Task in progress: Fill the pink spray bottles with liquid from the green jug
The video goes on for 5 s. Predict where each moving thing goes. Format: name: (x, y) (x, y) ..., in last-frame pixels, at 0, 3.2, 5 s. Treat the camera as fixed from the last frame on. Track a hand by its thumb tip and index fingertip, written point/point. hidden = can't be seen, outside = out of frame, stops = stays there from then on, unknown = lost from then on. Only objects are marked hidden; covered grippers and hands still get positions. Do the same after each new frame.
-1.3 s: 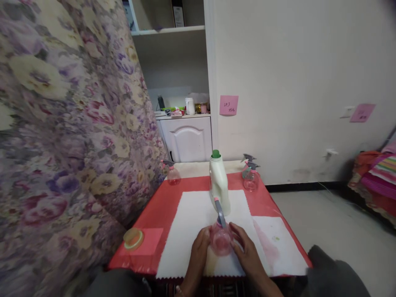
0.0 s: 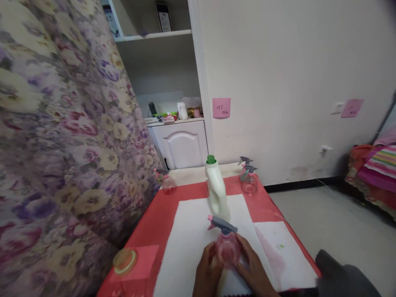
pink spray bottle: (228, 249) (256, 194) (254, 195)
right hand: (234, 260)/(235, 235) (260, 202)/(266, 194) unknown

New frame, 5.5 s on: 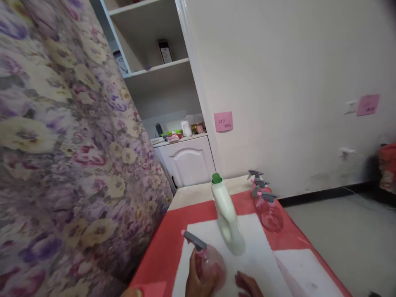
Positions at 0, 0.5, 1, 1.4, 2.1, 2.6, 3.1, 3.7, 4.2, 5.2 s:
pink spray bottle: (212, 266) outside outside outside outside outside outside outside outside outside
grey and pink spray head with tube: (195, 241) (234, 271) (239, 276) (238, 276) (225, 274) (225, 273) (225, 271) (221, 271) (219, 270) (223, 268)
left hand: (214, 266)/(198, 250) outside/(235, 276) (241, 289)/(241, 266) (245, 289)/(242, 271) (234, 283)/(233, 270) (233, 283)/(233, 270) (233, 284)/(233, 272) (231, 283)/(232, 274) (229, 282)/(231, 273) (233, 284)/(235, 275)

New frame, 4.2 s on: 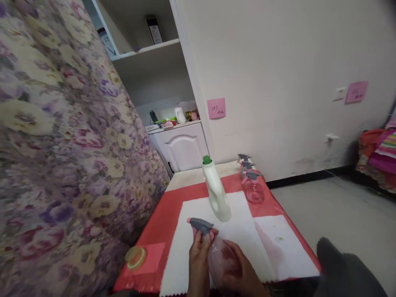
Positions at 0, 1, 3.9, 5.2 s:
pink spray bottle: (223, 261) (225, 263) (202, 233) (202, 232)
grey and pink spray head with tube: (201, 225) (204, 224) (179, 217) (179, 217)
pale green jug: (217, 191) (217, 191) (217, 191) (226, 202)
left hand: (209, 233)/(212, 230) (212, 234)/(215, 230) (201, 244)/(199, 220) (200, 245)/(199, 220)
right hand: (226, 281)/(223, 243) (234, 277)/(220, 248) (201, 249)/(209, 224) (223, 195)/(230, 209)

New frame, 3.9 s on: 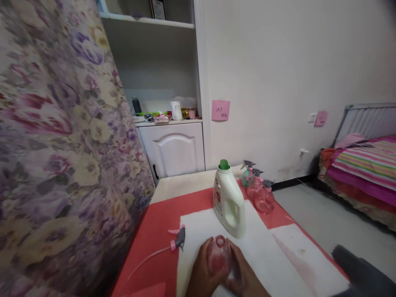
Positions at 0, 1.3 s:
pale green jug: (228, 200) (252, 213)
right hand: (226, 281)/(227, 243) (262, 204)/(270, 221)

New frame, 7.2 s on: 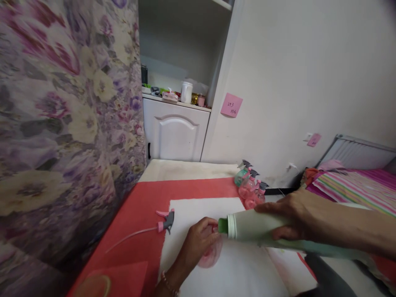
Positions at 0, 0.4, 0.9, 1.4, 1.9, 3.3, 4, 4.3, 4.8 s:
pale green jug: (285, 229) (287, 229) (288, 226) (289, 225) stops

